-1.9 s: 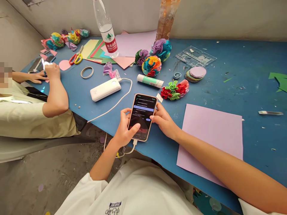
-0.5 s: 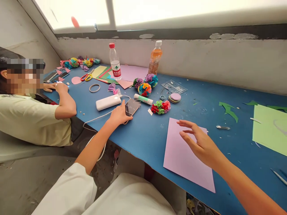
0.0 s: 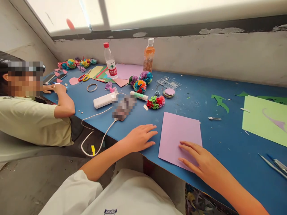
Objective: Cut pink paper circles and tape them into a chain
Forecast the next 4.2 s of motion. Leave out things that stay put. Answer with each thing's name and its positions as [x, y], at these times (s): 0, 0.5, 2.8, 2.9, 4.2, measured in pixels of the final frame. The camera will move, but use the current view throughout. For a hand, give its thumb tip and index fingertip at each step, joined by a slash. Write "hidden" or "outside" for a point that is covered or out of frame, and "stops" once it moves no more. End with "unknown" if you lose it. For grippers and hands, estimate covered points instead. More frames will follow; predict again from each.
pink paper sheet: [180, 139] [179, 138] [202, 142] stops
large scissors with red and yellow handles: hidden hidden hidden [210, 121] [163, 102]
left hand: [152, 138]/[155, 128] [163, 138]/[163, 129] [183, 162]/[184, 165] [191, 168]/[185, 166] [192, 179]/[187, 165]
right hand: [181, 155]/[177, 144] [177, 141]/[173, 135] unknown

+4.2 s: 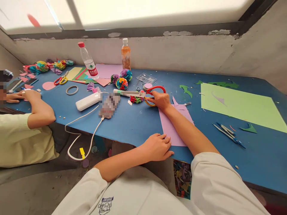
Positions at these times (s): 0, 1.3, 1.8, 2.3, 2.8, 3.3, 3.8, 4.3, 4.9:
pink paper sheet: [176, 124] [157, 120] [156, 117] [157, 117] [155, 119] [157, 117] [159, 117] [156, 119] [160, 113]
large scissors with red and yellow handles: [143, 95] hidden hidden hidden [164, 114] [189, 104] [192, 106] stops
left hand: [173, 153]/[169, 143] [157, 130]/[148, 119] [150, 149]/[153, 131] [177, 148]/[166, 132] [176, 153]/[165, 138] [163, 142]/[158, 129] [148, 119]/[139, 109] [149, 113]/[143, 108] [147, 104]/[149, 104]

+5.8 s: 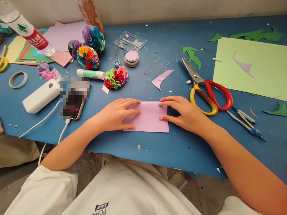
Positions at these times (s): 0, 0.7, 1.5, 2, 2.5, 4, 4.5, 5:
left hand: [134, 126]/[140, 113] [131, 124]/[138, 112] [141, 115]/[144, 109] [128, 112]/[129, 97] [143, 111]/[139, 100] [141, 102]/[149, 91] [68, 76]/[75, 72] [61, 103]/[64, 97]
right hand: [160, 115]/[157, 105] [158, 115]/[156, 105] [155, 113]/[148, 104] [161, 111]/[157, 99] [160, 115]/[160, 95] unknown

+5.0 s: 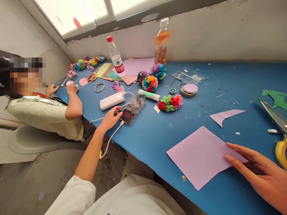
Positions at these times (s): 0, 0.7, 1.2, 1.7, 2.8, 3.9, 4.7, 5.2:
pink paper sheet: [203, 155] [203, 155] [204, 154] [204, 153] [224, 169] [197, 149] stops
left hand: [121, 111]/[122, 107] [124, 115]/[123, 108] [123, 114]/[123, 108] [124, 115]/[123, 108] [214, 140]/[212, 138] [188, 135]/[190, 136] [182, 152]/[190, 142] [188, 149]/[189, 143]

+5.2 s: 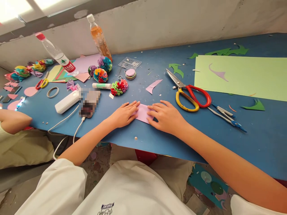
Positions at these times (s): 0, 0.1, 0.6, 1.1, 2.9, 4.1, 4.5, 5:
blue and silver drawing compass: [227, 117] [227, 117] [227, 117] [227, 117] [240, 61] [136, 64] stops
left hand: [136, 115]/[138, 111] [136, 114]/[139, 109] [135, 112]/[135, 99] [136, 106]/[141, 107] [151, 119]/[155, 111] unknown
right hand: [147, 116]/[146, 113] [142, 115]/[141, 107] [150, 119]/[148, 108] [153, 109]/[151, 110] [260, 47]/[251, 46] [144, 54]/[142, 58] stops

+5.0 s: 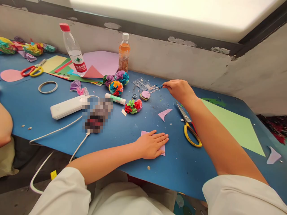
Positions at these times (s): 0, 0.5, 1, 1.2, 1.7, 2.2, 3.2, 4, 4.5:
pink paper sheet: [153, 143] [153, 143] [153, 143] [153, 143] [149, 144] [162, 160] [163, 171] [167, 178] [153, 176]
large scissors with red and yellow handles: [188, 121] [188, 121] [188, 121] [188, 121] [186, 121] [197, 117] [148, 128] [162, 114] [177, 124]
blue and silver drawing compass: [153, 88] [151, 85] [156, 77] [162, 110] [158, 122] stops
left hand: [164, 151]/[169, 139] [164, 151]/[169, 139] [162, 149]/[167, 136] [151, 138]/[164, 129] [140, 149]/[151, 148] [159, 161]/[149, 147] [168, 191]/[161, 163] [156, 184]/[158, 176] [150, 153]/[161, 149]
right hand: [165, 86]/[161, 86] [160, 79]/[154, 82] [166, 76]/[162, 79] [174, 111]/[168, 115] [188, 130]/[194, 129] [189, 128]/[192, 123] [145, 136]/[157, 132] [159, 120]/[167, 120] [177, 131]/[180, 134]

